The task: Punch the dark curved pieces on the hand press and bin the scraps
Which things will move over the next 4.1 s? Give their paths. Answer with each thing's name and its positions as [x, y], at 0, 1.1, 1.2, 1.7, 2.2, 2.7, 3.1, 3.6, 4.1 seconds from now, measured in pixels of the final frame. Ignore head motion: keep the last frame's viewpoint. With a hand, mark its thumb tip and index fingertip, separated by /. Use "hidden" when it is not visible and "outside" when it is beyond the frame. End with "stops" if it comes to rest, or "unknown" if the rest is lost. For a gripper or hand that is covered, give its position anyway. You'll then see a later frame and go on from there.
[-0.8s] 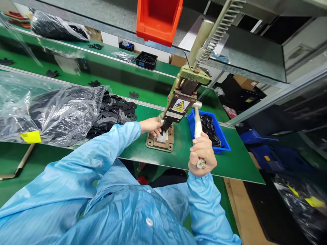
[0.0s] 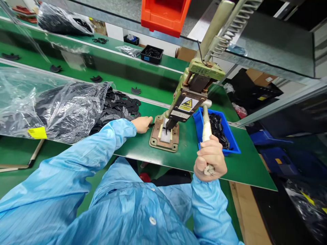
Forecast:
dark curved piece: hidden [155, 121] [157, 125] stops
left hand: [147, 127]/[150, 123] [157, 123]/[153, 125] [161, 125]/[157, 126] [163, 127]/[161, 127] stops

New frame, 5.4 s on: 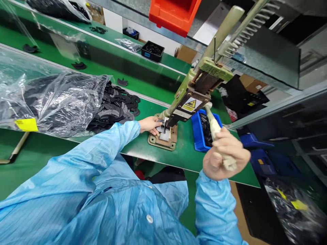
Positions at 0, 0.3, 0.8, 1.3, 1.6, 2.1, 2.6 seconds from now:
tape-wrapped press lever: [216, 129] [262, 112] stops
dark curved piece: [165, 129] [163, 135] [170, 149] [165, 146] [169, 149] [164, 155] [166, 151]
dark curved piece: [160, 127] [155, 132] [162, 141] [159, 143] [166, 141] [168, 145] [167, 147]
left hand: [164, 124]/[160, 124] [162, 130]/[154, 131] [171, 144]/[161, 144] [166, 140]/[158, 140] [165, 145]/[156, 150] [168, 146]/[156, 150] [171, 144]/[162, 145]
right hand: [214, 153]/[221, 147] [194, 137]/[204, 129] [165, 147]/[166, 145] [167, 150]/[168, 145] [166, 150]/[167, 146] [169, 154]/[169, 149] [170, 152]/[169, 148]

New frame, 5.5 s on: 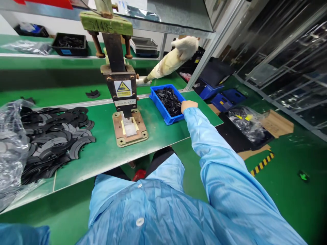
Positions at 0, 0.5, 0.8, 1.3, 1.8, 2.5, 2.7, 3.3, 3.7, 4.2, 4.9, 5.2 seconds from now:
tape-wrapped press lever: [170, 63] [170, 63] [170, 63] [170, 63] [170, 63] [164, 62] [156, 93] [152, 103] [151, 103] [152, 104] stops
small black clip: hidden [182, 102] [177, 108] [140, 148] [139, 149] [124, 119] [125, 120] hidden hidden hidden hidden hidden
dark curved piece: hidden hidden hidden hidden hidden hidden hidden [82, 136] [77, 142] [86, 133] [122, 119] [123, 120]

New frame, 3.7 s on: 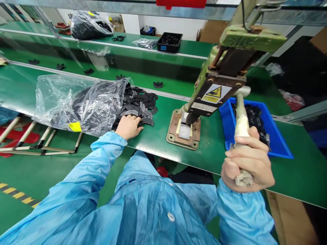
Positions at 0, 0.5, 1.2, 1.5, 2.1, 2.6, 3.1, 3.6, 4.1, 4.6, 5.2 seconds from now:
tape-wrapped press lever: [242, 127] [244, 129] [248, 131] [248, 131] [244, 128] [243, 127] [244, 128] [243, 128] [243, 127] [262, 122] outside
dark curved piece: [143, 122] [153, 120] [184, 122] [184, 123] [186, 126] [186, 126] [186, 126] [186, 126] [186, 126] [186, 125] [182, 143]
dark curved piece: hidden hidden hidden hidden hidden [148, 121] [170, 119] [178, 121] [179, 121] [180, 123] [177, 136]
left hand: [143, 128]/[140, 122] [155, 122]/[152, 123] [188, 122]/[181, 121] [191, 125]/[184, 121] [162, 131]/[164, 130] [146, 124]/[148, 118] [175, 120]/[168, 119] [181, 122]/[178, 122] [182, 122]/[177, 121] [183, 122]/[179, 123] [184, 136]/[174, 137]
right hand: [226, 158]/[226, 162] [226, 159]/[228, 163] [228, 161]/[228, 165] [232, 163]/[229, 165] [227, 160]/[229, 162] [227, 159]/[228, 162] [227, 158]/[228, 162] [233, 161]/[229, 163] [234, 162]/[228, 164] [266, 157]/[266, 148] [181, 147]/[182, 138]

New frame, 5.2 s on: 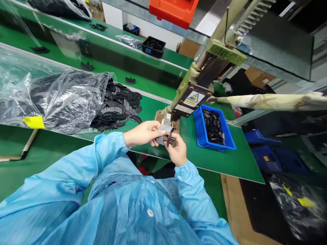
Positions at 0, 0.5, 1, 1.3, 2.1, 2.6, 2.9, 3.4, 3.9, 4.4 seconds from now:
small black clip: [172, 139] [177, 145] [173, 145] [174, 147] hidden hidden hidden hidden hidden hidden
dark curved piece: [170, 137] [173, 143] [172, 145] [169, 150] hidden hidden hidden hidden hidden hidden
dark curved piece: [163, 133] [166, 138] [168, 138] [169, 139] hidden hidden hidden hidden hidden hidden
small black clip: hidden hidden hidden hidden hidden hidden hidden hidden [220, 136] [203, 139]
left hand: [169, 132]/[160, 133] [175, 138]/[166, 140] [171, 141]/[161, 143] [173, 141]/[165, 138] [160, 92]/[159, 94] [149, 128]/[143, 135] [150, 137]/[148, 136] [151, 139]/[148, 138] [151, 139]/[149, 139] [153, 136]/[152, 135]
right hand: [165, 143]/[166, 135] [169, 143]/[170, 141] [169, 146]/[169, 143] [171, 148]/[170, 144] [185, 144]/[183, 142] [197, 142]/[191, 142] [223, 136]/[227, 136] [215, 137]/[219, 136] [217, 134]/[220, 133] [206, 142]/[211, 137]

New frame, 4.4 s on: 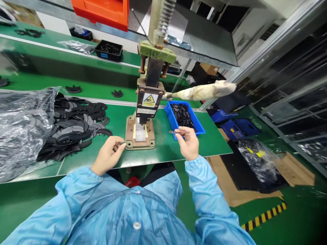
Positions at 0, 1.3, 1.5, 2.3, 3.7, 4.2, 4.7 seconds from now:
tape-wrapped press lever: [200, 93] [197, 92] [187, 106] [173, 121] stops
small black clip: [173, 132] [139, 126] [140, 125] hidden hidden hidden hidden
dark curved piece: [105, 131] [105, 131] [105, 131] [106, 130] [135, 126] stops
left hand: [125, 144]/[124, 143] [138, 128]/[137, 128] [138, 127]/[139, 129] [105, 127]/[108, 123] [141, 124]/[134, 124] [141, 124]/[135, 124] [142, 126]/[139, 125]
right hand: [176, 134]/[179, 128] [218, 100]/[213, 71] [194, 110]/[194, 111] [166, 146]/[171, 149] stops

